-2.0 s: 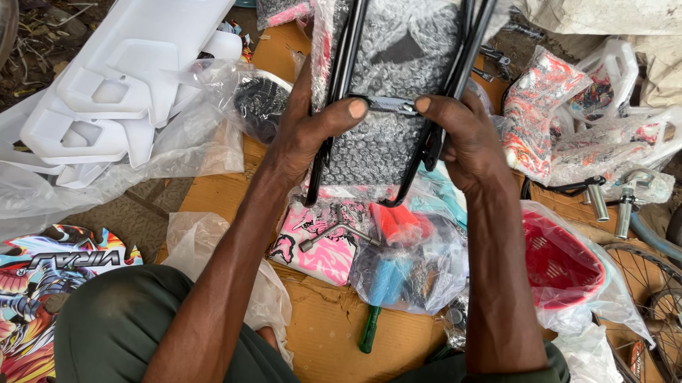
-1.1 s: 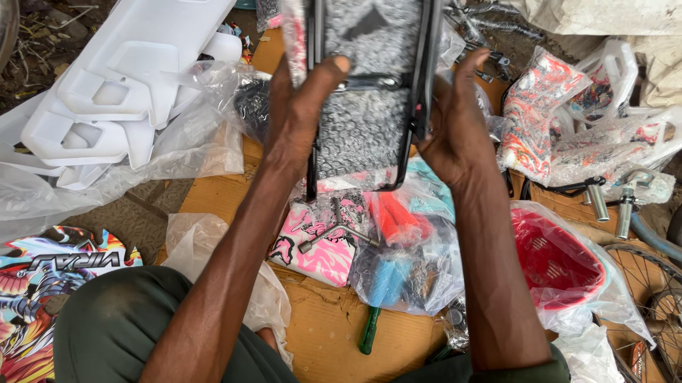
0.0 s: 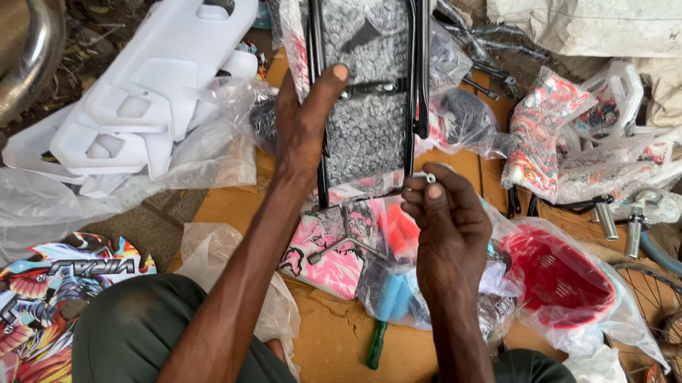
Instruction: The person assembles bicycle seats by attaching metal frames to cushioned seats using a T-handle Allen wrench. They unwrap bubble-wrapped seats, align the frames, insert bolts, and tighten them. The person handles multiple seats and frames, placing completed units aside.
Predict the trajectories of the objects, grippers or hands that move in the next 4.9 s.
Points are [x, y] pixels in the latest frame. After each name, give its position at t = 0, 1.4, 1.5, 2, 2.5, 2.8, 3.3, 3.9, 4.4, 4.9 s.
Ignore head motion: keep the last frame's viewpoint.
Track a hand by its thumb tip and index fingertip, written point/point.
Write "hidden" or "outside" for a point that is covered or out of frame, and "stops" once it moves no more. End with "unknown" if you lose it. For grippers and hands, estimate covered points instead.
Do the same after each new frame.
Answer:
bubble-wrapped seat with black metal frame: [364, 83] [364, 85] [362, 86] [363, 110] [362, 99] [363, 84] [380, 79] stops
small silver nut: [430, 179] hidden hidden hidden hidden hidden [364, 96] hidden hidden [358, 102]
left hand: [337, 78]/[296, 59] [331, 76]/[326, 62] [331, 80]/[326, 58] [319, 80]/[321, 84] [325, 80]/[329, 58] [335, 78]/[320, 52] [352, 79]/[344, 67] [354, 82]/[349, 74] stops
right hand: [433, 192]/[431, 174] [349, 126]/[354, 105] [360, 149]/[363, 132] [283, 351]/[258, 322] [279, 303]/[275, 291] [284, 293]/[272, 276] [371, 103]/[373, 89] [358, 111]/[365, 97] [358, 103]/[370, 110] [354, 113]/[371, 105]

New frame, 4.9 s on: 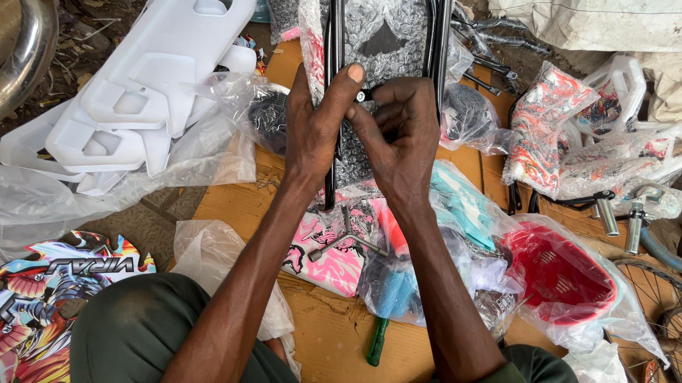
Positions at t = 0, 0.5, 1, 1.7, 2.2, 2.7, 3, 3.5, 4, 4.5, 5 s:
bubble-wrapped seat with black metal frame: [382, 77] [387, 80] [383, 78] [381, 80] [383, 82] [374, 104] [359, 129] [385, 116] [387, 100] [391, 91] [392, 92]
small silver nut: hidden hidden hidden hidden hidden [412, 378] [412, 378] [419, 296] [427, 207] [436, 111] [427, 99]
left hand: [352, 78]/[347, 68] [356, 82]/[353, 66] [354, 75]/[350, 73] [351, 76]/[349, 65] [349, 81]/[349, 65] [349, 75]/[348, 71] [341, 84]/[336, 78] [348, 83]/[347, 72] [359, 87]/[346, 54] [366, 81]/[351, 51] [369, 81]/[363, 69]
right hand: [356, 109]/[374, 100] [360, 99]/[373, 113] [352, 111]/[370, 110] [356, 101]/[374, 108] [359, 100]/[366, 95] [361, 93]/[369, 90] [364, 96]/[373, 113] outside/[397, 380] outside [433, 116]/[433, 103] [418, 103]/[426, 89]

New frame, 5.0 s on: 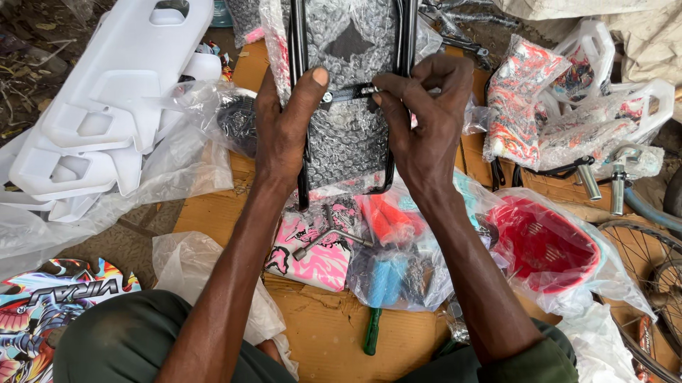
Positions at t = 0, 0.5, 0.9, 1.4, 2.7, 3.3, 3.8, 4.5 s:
bubble-wrapped seat with black metal frame: [345, 87] [343, 87] [343, 88] [343, 88] [349, 94] [332, 85] stops
small silver nut: [327, 97] [325, 97] [324, 98] [326, 96] [335, 99] [314, 93] stops
small silver nut: [375, 90] [370, 91] [372, 90] [372, 91] hidden hidden [360, 91] [362, 92]
left hand: [317, 79]/[316, 67] [316, 80]/[314, 65] [316, 82]/[312, 58] [311, 87]/[319, 75] [321, 89]/[324, 72] [298, 86]/[289, 48] [297, 83]/[299, 67] [299, 84]/[304, 70]
right hand: [373, 96]/[378, 81] [368, 102]/[374, 83] [365, 100]/[385, 96] [374, 98]/[384, 87] [371, 91]/[387, 92] [353, 91]/[373, 90] [358, 95]/[369, 84] [356, 95]/[371, 87]

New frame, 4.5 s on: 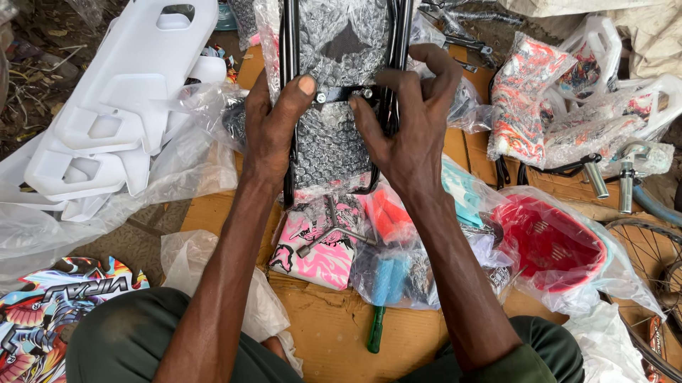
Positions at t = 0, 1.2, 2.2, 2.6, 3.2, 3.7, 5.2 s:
bubble-wrapped seat with black metal frame: [339, 87] [341, 92] [340, 89] [340, 88] [339, 89] [333, 93] [298, 87]
Y-shaped metal socket wrench: [335, 227] [335, 227] [335, 227] [335, 227] [335, 227] [335, 227] [351, 209]
small silver nut: [321, 98] [322, 104] [322, 98] [321, 100] [318, 99] [310, 108] [285, 110]
small silver nut: [368, 93] [366, 98] [368, 96] [369, 95] [365, 95] [358, 101] [327, 93]
left hand: [306, 85]/[310, 72] [306, 91]/[308, 85] [303, 88]/[309, 76] [305, 87]/[310, 79] [308, 87]/[303, 63] [315, 87]/[267, 36] [274, 80]/[207, 55]
right hand: [362, 96]/[376, 88] [369, 103]/[378, 96] [368, 99]/[377, 94] [388, 83]/[424, 51] [380, 87]/[379, 83] [373, 93]/[387, 69] [345, 228]/[336, 210]

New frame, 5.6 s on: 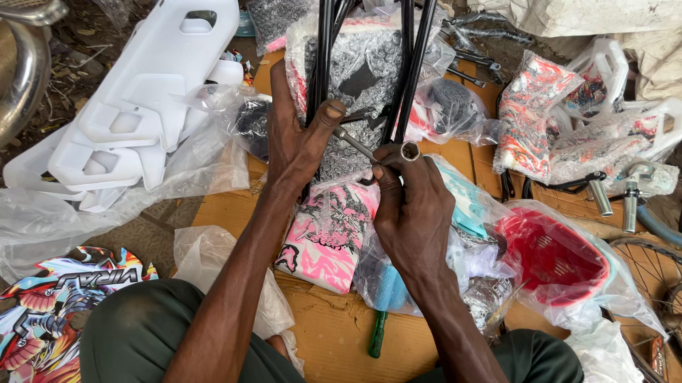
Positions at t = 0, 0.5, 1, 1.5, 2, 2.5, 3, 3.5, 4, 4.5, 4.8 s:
bubble-wrapped seat with black metal frame: [356, 96] [355, 95] [371, 101] [374, 114] [385, 118] [381, 107] [377, 107] [387, 114] stops
Y-shaped metal socket wrench: [384, 162] [367, 163] [389, 166] [388, 169] [392, 170] [393, 175] [393, 173] [397, 177] [396, 174] [384, 170] [393, 180]
left hand: [345, 109]/[284, 55] [342, 105]/[301, 58] [357, 134]/[312, 62] [354, 141]/[315, 76] [364, 146]/[326, 72] [355, 141]/[324, 68] [356, 136]/[323, 66] [371, 152]/[328, 66] [362, 144]/[325, 66] [367, 152]/[330, 72] [376, 152]/[336, 71]
right hand: [380, 168]/[381, 160] [383, 184]/[365, 163] [395, 162]/[416, 152] [400, 156]/[369, 184] [385, 166]/[385, 195] [388, 184]/[402, 171] [394, 192]/[431, 173] [391, 147]/[384, 157] [386, 207]/[395, 174] [387, 151]/[375, 166] [387, 152]/[378, 154]

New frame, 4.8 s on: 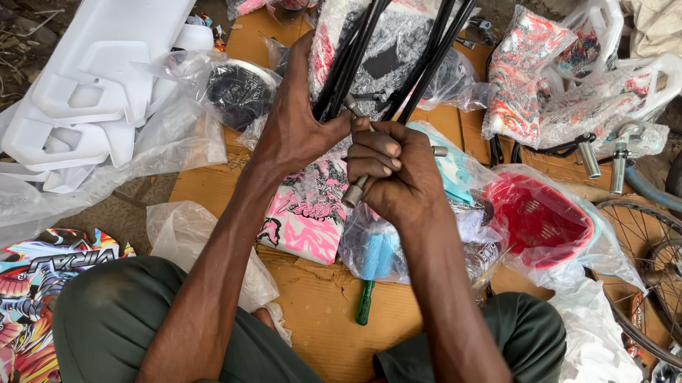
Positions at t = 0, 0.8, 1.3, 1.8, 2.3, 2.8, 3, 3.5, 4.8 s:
Y-shaped metal socket wrench: [379, 147] [427, 130] [417, 130] [415, 127] [409, 132] [414, 132] [418, 130] [416, 142] [422, 139]
left hand: [363, 119]/[317, 27] [340, 106]/[309, 23] [336, 104]/[310, 26] [335, 109]/[309, 34] [335, 104]/[309, 35] [340, 107]/[312, 35] [340, 106]/[313, 33] [345, 117]/[320, 34] [341, 118]/[320, 37]
right hand: [374, 118]/[364, 120] [431, 133]/[431, 136] [423, 137]/[422, 135] [416, 124]/[445, 112] [411, 143]/[417, 133] [420, 129]/[445, 128] [417, 151]/[432, 113] [422, 127]/[462, 147] [430, 143]/[436, 126]

